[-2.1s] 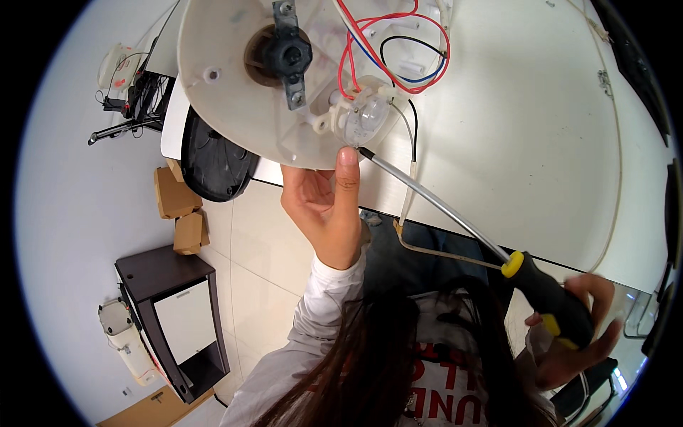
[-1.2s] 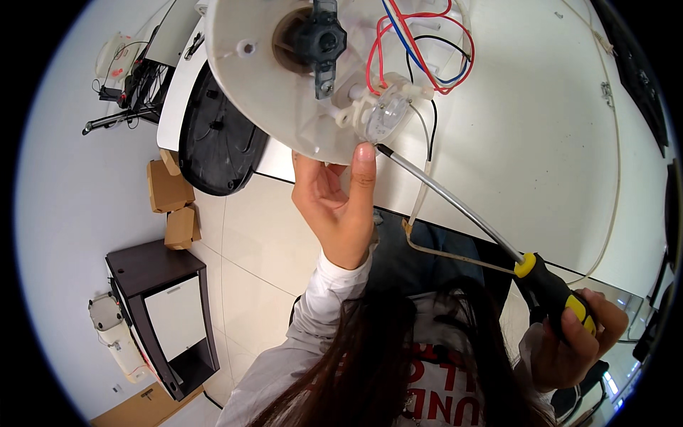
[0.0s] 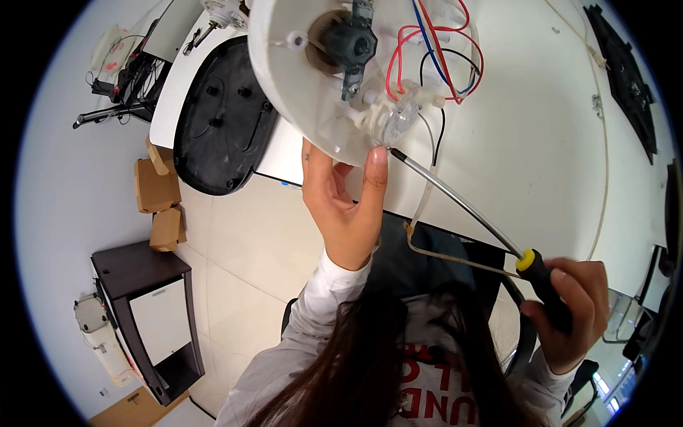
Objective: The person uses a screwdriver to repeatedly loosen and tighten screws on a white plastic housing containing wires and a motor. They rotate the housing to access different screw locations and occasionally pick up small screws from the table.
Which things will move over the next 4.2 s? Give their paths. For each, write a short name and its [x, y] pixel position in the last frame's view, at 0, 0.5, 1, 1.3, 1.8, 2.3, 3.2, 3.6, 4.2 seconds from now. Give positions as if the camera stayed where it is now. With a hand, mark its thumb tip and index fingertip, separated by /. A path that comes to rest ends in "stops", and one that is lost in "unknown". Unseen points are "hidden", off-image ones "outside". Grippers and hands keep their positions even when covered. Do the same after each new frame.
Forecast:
black and yellow screwdriver: [522, 257] [524, 254] [526, 248] [519, 259] [508, 266] [497, 268] [491, 273] [484, 271] [484, 273]
white plastic housing with wires: [366, 53] [393, 44] [388, 47] [388, 47] [388, 47] [388, 47] [366, 52] stops
left hand: [379, 151]/[350, 121] [391, 159]/[359, 115] [373, 208]/[325, 165] [485, 286]/[498, 248] [510, 283]/[518, 244] [471, 275]/[477, 238] [360, 168]/[325, 131] [364, 169]/[326, 132] [366, 169]/[326, 132]
right hand: [530, 297]/[560, 268] [541, 301]/[546, 263] [544, 288]/[549, 256] [539, 296]/[542, 270] [552, 326]/[555, 265] [545, 320]/[533, 290] [494, 331]/[526, 299] [517, 328]/[524, 285] [509, 317]/[515, 284]

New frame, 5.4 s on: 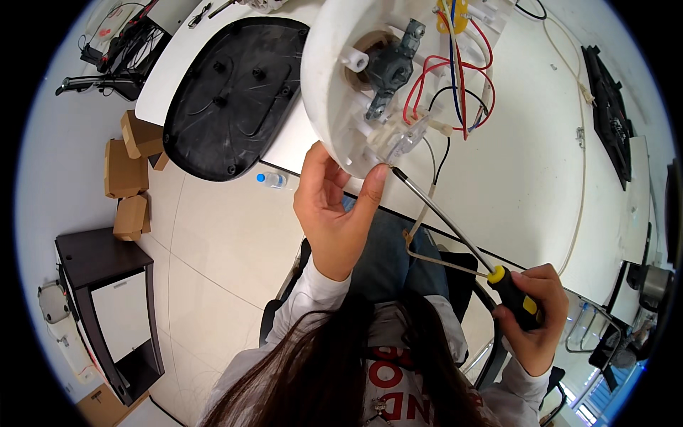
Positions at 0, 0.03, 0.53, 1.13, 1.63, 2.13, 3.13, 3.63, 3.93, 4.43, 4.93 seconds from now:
black and yellow screwdriver: [493, 271] [494, 271] [494, 267] [488, 269] [489, 269] [487, 273] [479, 279] [477, 278] [476, 278] [473, 282] [465, 282]
left hand: [384, 173]/[345, 130] [384, 173]/[345, 130] [384, 172]/[345, 131] [379, 173]/[345, 131] [355, 218]/[362, 194] [375, 173]/[403, 162] [373, 173]/[394, 166] [371, 173]/[390, 162] [372, 173]/[393, 160] [441, 234]/[445, 214] [430, 227]/[434, 224]
right hand: [501, 310]/[516, 274] [500, 311]/[517, 274] [523, 287]/[510, 266] [495, 304]/[509, 265] [497, 300]/[508, 261] [504, 312]/[507, 268] [490, 319]/[499, 274] [486, 317]/[495, 275] [484, 316]/[492, 273] [481, 320]/[491, 278] [519, 298]/[467, 289]

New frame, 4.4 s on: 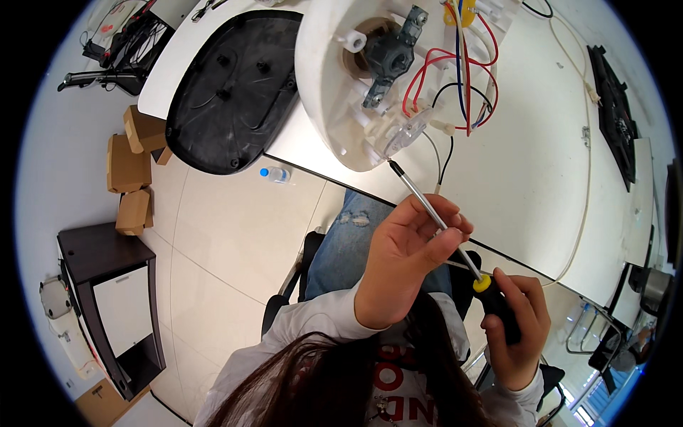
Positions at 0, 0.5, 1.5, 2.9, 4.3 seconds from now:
black and yellow screwdriver: [479, 279] [471, 279] [460, 275] [479, 272] [482, 270]
left hand: [448, 229]/[452, 209] [437, 223]/[441, 219] [327, 195]/[284, 163] [384, 161]/[335, 117] [384, 161]/[334, 116]
right hand: [486, 318]/[497, 275] [524, 296]/[472, 286] [487, 324]/[474, 305] [502, 317]/[511, 281] [516, 300]/[498, 276]

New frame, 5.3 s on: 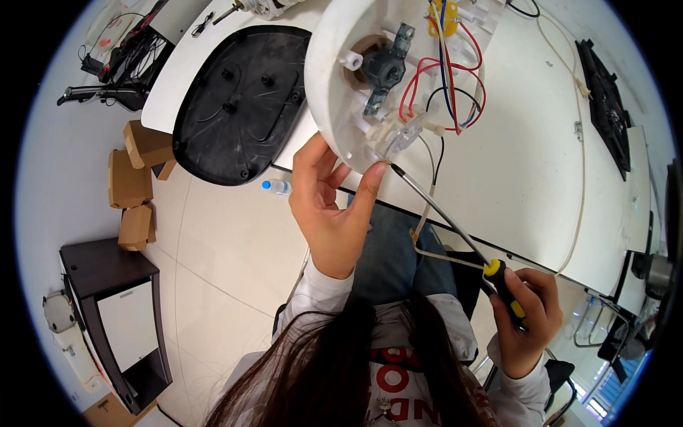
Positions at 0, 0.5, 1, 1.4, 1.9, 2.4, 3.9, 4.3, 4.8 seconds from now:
right hand: [500, 300]/[508, 271] [500, 326]/[502, 281] [509, 312]/[507, 286] [495, 309]/[503, 269] [515, 306]/[509, 264] [523, 301]/[524, 255] [508, 308]/[517, 269] [511, 311]/[517, 272] [517, 315]/[517, 278]

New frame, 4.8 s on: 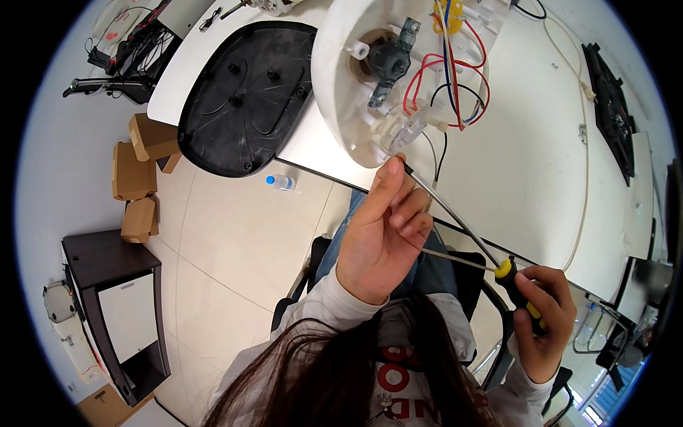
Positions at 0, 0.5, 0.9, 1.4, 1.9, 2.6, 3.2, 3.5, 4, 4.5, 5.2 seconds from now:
black and yellow screwdriver: [499, 266] [530, 274] [608, 225] [591, 214] [592, 215] [522, 266] [503, 230] [503, 232] [504, 232] [504, 233] [511, 242]
white plastic housing with wires: [403, 59] [403, 59] [403, 59] [403, 59] [403, 59] [403, 59] [403, 45] [401, 48] [404, 46] stops
left hand: [386, 164]/[401, 157] [398, 192]/[411, 190] [575, 184]/[578, 184] [540, 88]/[541, 88] [596, 89]/[600, 80] [394, 192]/[380, 148] [397, 179]/[374, 117] [392, 182]/[371, 121] [393, 181]/[375, 119] [397, 170]/[378, 120] [387, 149]/[381, 113]
right hand: [517, 315]/[518, 278] [541, 315]/[549, 285] [601, 253]/[608, 240] [584, 246]/[592, 234] [585, 245]/[593, 234] [529, 305]/[546, 278] [516, 274]/[533, 244] [514, 276]/[530, 244] [514, 274]/[530, 244] [515, 280]/[529, 246] [525, 289]/[539, 252]

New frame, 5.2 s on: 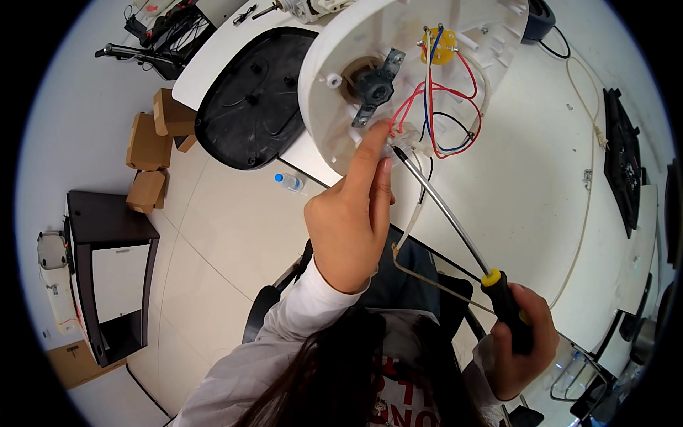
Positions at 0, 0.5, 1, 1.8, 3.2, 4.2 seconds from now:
black and yellow screwdriver: [488, 273] [485, 284] [482, 280] [473, 281] [450, 274] [443, 278]
left hand: [377, 166]/[377, 131] [380, 164]/[374, 131] [394, 211]/[388, 173] [427, 204]/[450, 222] [395, 208]/[418, 204] [373, 201]/[400, 189]
right hand: [494, 323]/[515, 288] [494, 328]/[502, 314] [493, 320]/[497, 312] [546, 355]/[514, 294] [493, 379]/[519, 297] [476, 345]/[481, 356]

